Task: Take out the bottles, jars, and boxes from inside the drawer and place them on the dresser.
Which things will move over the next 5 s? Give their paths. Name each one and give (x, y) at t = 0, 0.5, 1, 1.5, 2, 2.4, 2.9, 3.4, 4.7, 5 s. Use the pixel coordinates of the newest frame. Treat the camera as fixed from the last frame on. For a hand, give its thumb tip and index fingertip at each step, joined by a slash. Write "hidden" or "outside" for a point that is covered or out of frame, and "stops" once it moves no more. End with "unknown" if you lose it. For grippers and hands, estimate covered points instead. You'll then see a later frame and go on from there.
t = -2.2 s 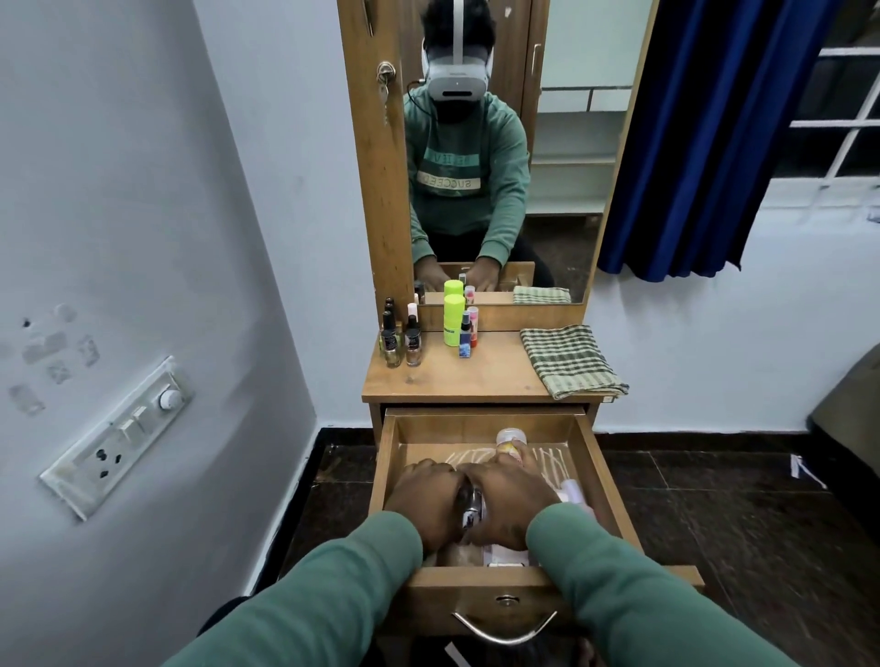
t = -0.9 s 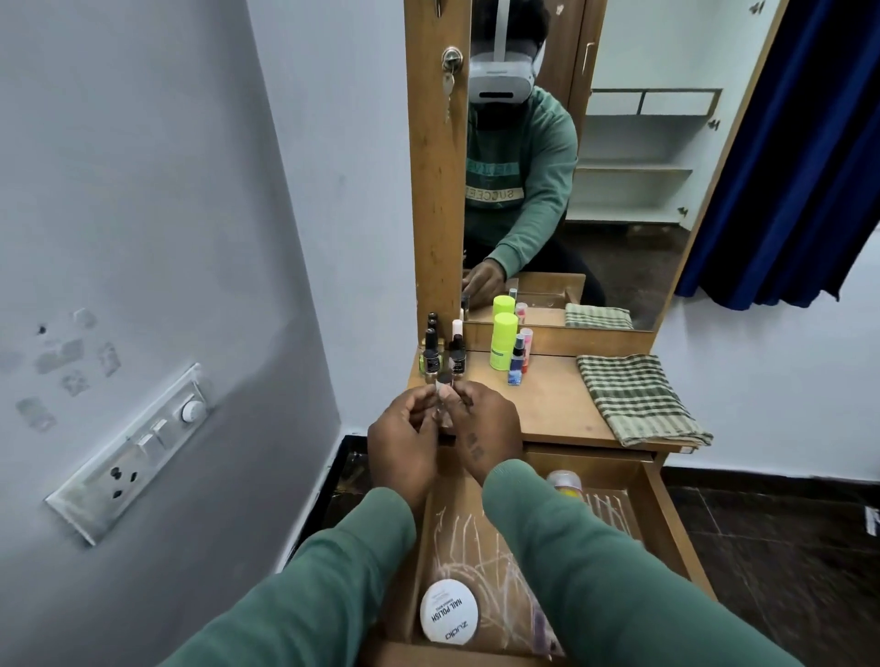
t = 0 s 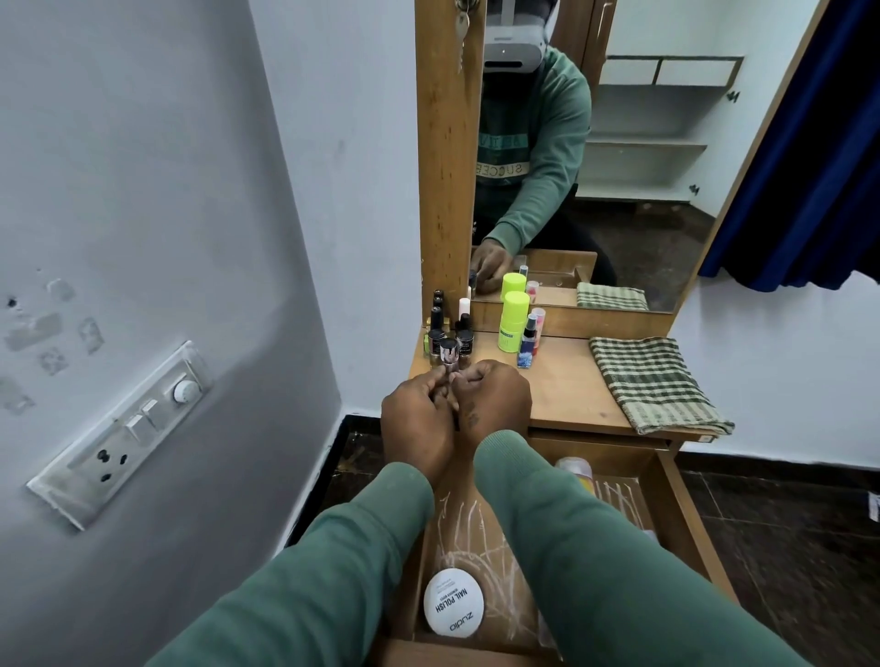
round white jar: (452, 602) (452, 602) (461, 594) (457, 591) (459, 537) (428, 405) (428, 392) stops
clear plastic box of false nails: outside outside outside outside outside outside outside outside (625, 632) (623, 620)
left hand: (433, 389)/(440, 363) (441, 489)/(457, 490) (444, 578)/(443, 550) (428, 568)/(438, 548) (433, 503)/(451, 496) (409, 419)/(411, 391) (414, 402)/(406, 381) (418, 401)/(405, 372) (536, 574)/(543, 555) (538, 546)/(546, 532)
right hand: (461, 373)/(458, 383) (477, 477)/(473, 495) (472, 605)/(475, 583) (460, 610)/(480, 577) (483, 545)/(492, 527) (441, 411)/(459, 408) (443, 407)/(447, 400) (472, 443)/(469, 424) (601, 541)/(600, 550) (611, 525)/(608, 525)

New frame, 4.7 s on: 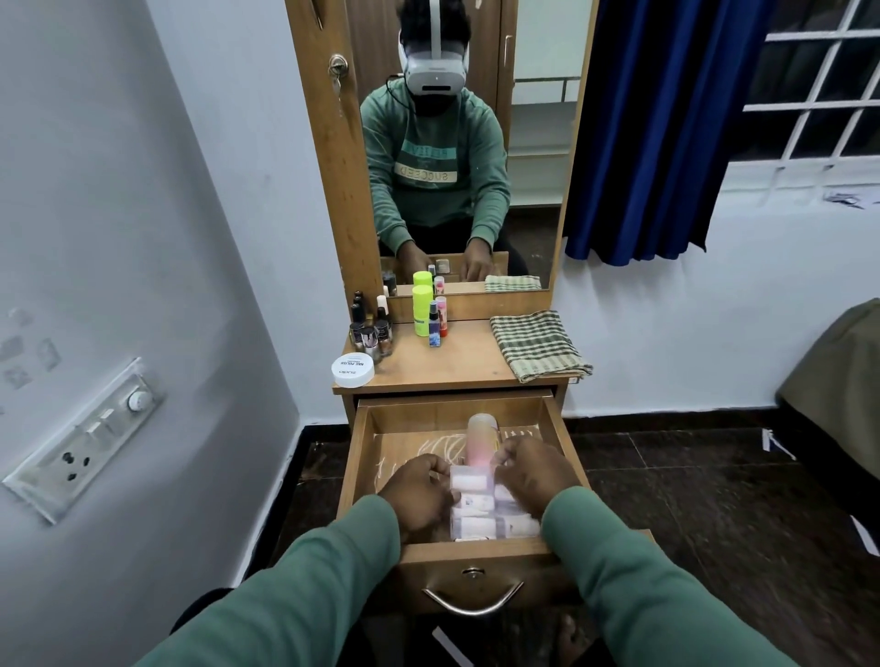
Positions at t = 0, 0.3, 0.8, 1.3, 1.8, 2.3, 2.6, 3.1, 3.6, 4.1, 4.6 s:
clear plastic box of false nails: (488, 505) (484, 506) (476, 476) (471, 386) (469, 341) stops
small vial with black cap: hidden hidden hidden (459, 484) (459, 484) (459, 484) (459, 484) (459, 484) (454, 477) (450, 470) (445, 463)
pink Vaseline lotion tube: (481, 443) (481, 443) (481, 443) (481, 443) (481, 443) (481, 443) (481, 443) (481, 443) (483, 482) (481, 472) (472, 455)
left hand: (449, 500)/(452, 483) (446, 477)/(452, 465) (439, 421)/(440, 409) (429, 394)/(435, 387) (459, 365)/(449, 346) (456, 374)/(439, 359) (448, 374)/(435, 356) (449, 429)/(459, 428) (463, 484)/(470, 460) (458, 491)/(462, 460) (449, 473)/(452, 462)
right hand: (497, 467)/(497, 474) (501, 452)/(500, 453) (506, 426)/(493, 425) (511, 388)/(511, 381) (521, 346)/(515, 358) (508, 351)/(509, 348) (502, 349)/(503, 348) (506, 429)/(501, 430) (479, 470)/(471, 438) (477, 470)/(474, 455) (458, 480)/(448, 469)

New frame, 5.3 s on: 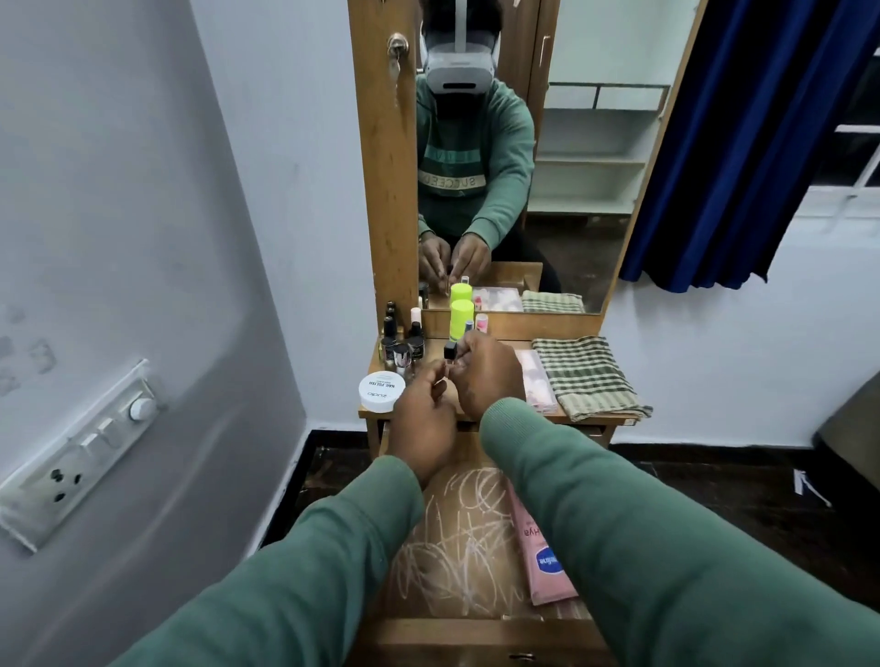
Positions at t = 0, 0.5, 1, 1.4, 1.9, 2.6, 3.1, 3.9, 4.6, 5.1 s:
pink Vaseline lotion tube: (542, 547) (542, 547) (542, 547) (560, 549) (550, 543) (563, 520) (563, 376) (549, 361) (542, 350) (542, 350)
small pink bottle with pale cap: (605, 567) (605, 567) (605, 567) (605, 567) (605, 567) (605, 567) (605, 567) (605, 567) (580, 546) (561, 531)
left hand: (443, 400)/(450, 356) (449, 396)/(455, 364) (461, 430)/(473, 402) (533, 522)/(525, 508) (525, 540)/(529, 525) (522, 514)/(532, 500) (538, 388)/(542, 361) (532, 379)/(525, 342) (562, 552)/(576, 558) (560, 553)/(563, 550)
right hand: (455, 369)/(457, 364) (459, 364)/(459, 364) (504, 400)/(500, 392) (555, 517)/(560, 497) (552, 527)/(547, 503) (561, 513)/(559, 477) (560, 380)/(571, 356) (570, 361)/(578, 345) (591, 530)/(580, 523) (558, 533)/(558, 516)

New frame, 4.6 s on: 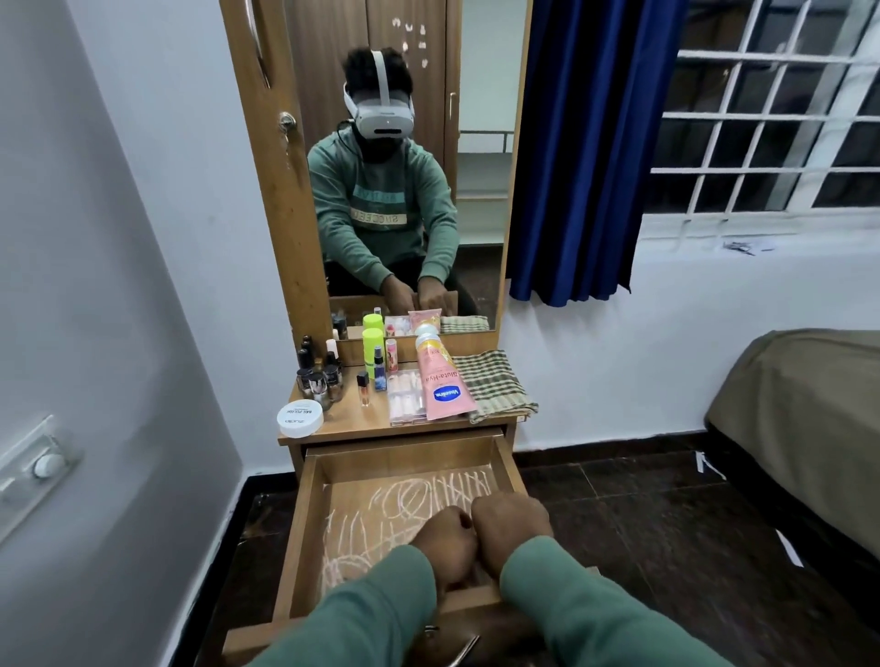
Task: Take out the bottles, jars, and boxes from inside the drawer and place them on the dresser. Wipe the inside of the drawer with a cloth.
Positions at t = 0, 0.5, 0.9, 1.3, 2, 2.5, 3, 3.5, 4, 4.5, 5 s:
small pink bottle with pale cap: (481, 530) (463, 518) (410, 404) (398, 379) (396, 380) (405, 392) stops
green checked cloth: (494, 385) (494, 385) (494, 385) (494, 385) (494, 385) (494, 380) (494, 375) (492, 380) (527, 399) (526, 509) (456, 511)
left hand: (465, 537)/(477, 540) (459, 536)/(467, 535) (392, 427)/(402, 400) (393, 398)/(400, 379) (387, 412)/(401, 383) (443, 408)/(458, 363) (508, 432)/(513, 392) (506, 449)/(505, 407) (517, 448)/(523, 399) (508, 523)/(515, 481) (436, 510)/(438, 472)
right hand: (489, 514)/(483, 511) (458, 520)/(460, 507) (400, 417)/(407, 381) (395, 388)/(402, 376) (399, 380)/(400, 374) (450, 376)/(441, 357) (514, 409)/(505, 377) (516, 411)/(514, 414) (553, 395)/(560, 407) (515, 471)/(493, 479) (443, 510)/(433, 491)

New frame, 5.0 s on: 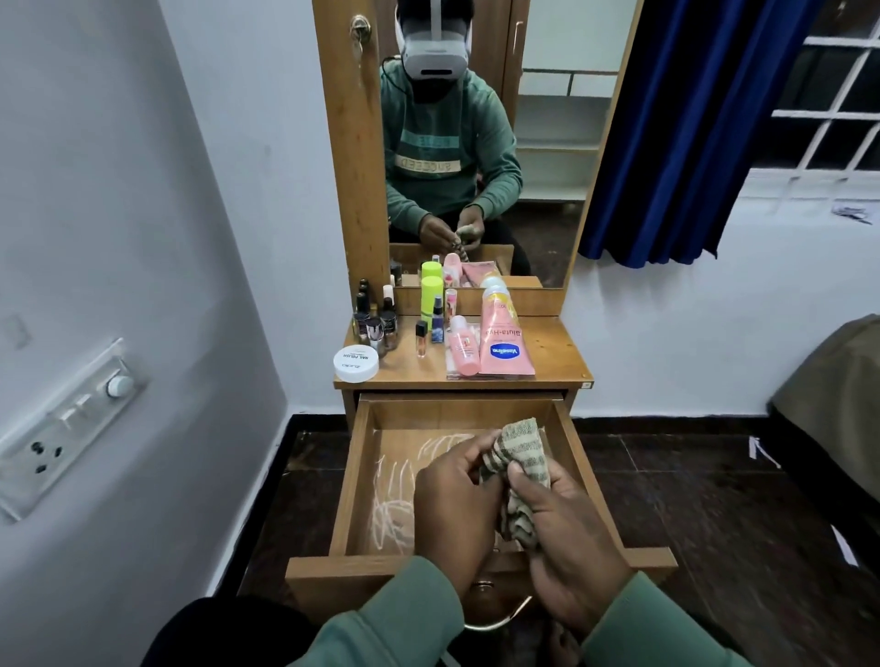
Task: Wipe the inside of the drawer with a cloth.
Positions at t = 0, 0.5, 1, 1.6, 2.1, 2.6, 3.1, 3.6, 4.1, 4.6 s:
green checked cloth: (520, 474) (557, 410) (488, 442) (434, 444) (382, 453) (442, 456) (504, 449) (418, 450) (386, 461) (393, 519)
left hand: (499, 471)/(504, 432) (405, 452)/(414, 452) (345, 438)/(355, 434) (327, 425)/(355, 433) (332, 428)/(356, 434) (354, 460)/(355, 439) (353, 460)/(361, 441) stops
right hand: (509, 472)/(497, 451) (550, 413)/(546, 410) (509, 444)/(508, 447) (449, 448)/(446, 435) (388, 448)/(373, 430) (447, 454)/(435, 445) (522, 438)/(514, 434) (444, 448)/(428, 444) (406, 465)/(375, 452) (420, 517)/(372, 542)

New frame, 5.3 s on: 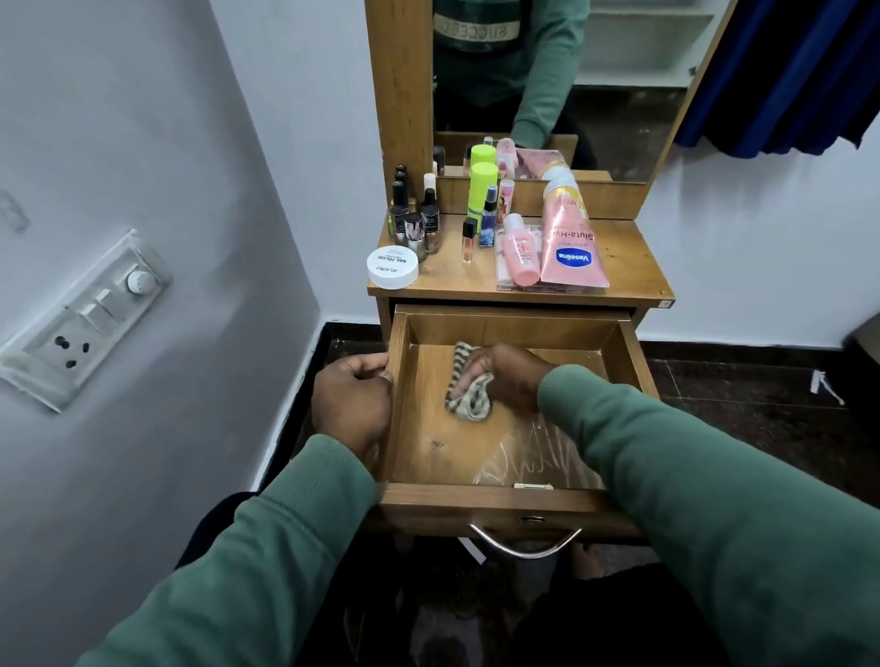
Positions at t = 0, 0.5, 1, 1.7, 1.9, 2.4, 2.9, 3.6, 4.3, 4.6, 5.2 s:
green checked cloth: (469, 385) (428, 417) (490, 429) (566, 401) (567, 426) (570, 465) (478, 456) (556, 414) (521, 459) (564, 421) (433, 445)
right hand: (487, 391)/(461, 396) (449, 419)/(410, 429) (521, 467)/(511, 463) (559, 383)/(557, 370) (565, 407)/(559, 389) (581, 457)/(561, 439) (486, 455)/(473, 441) (584, 373)/(575, 353) (539, 454)/(524, 452) (584, 391)/(565, 389) (451, 426)/(426, 431)

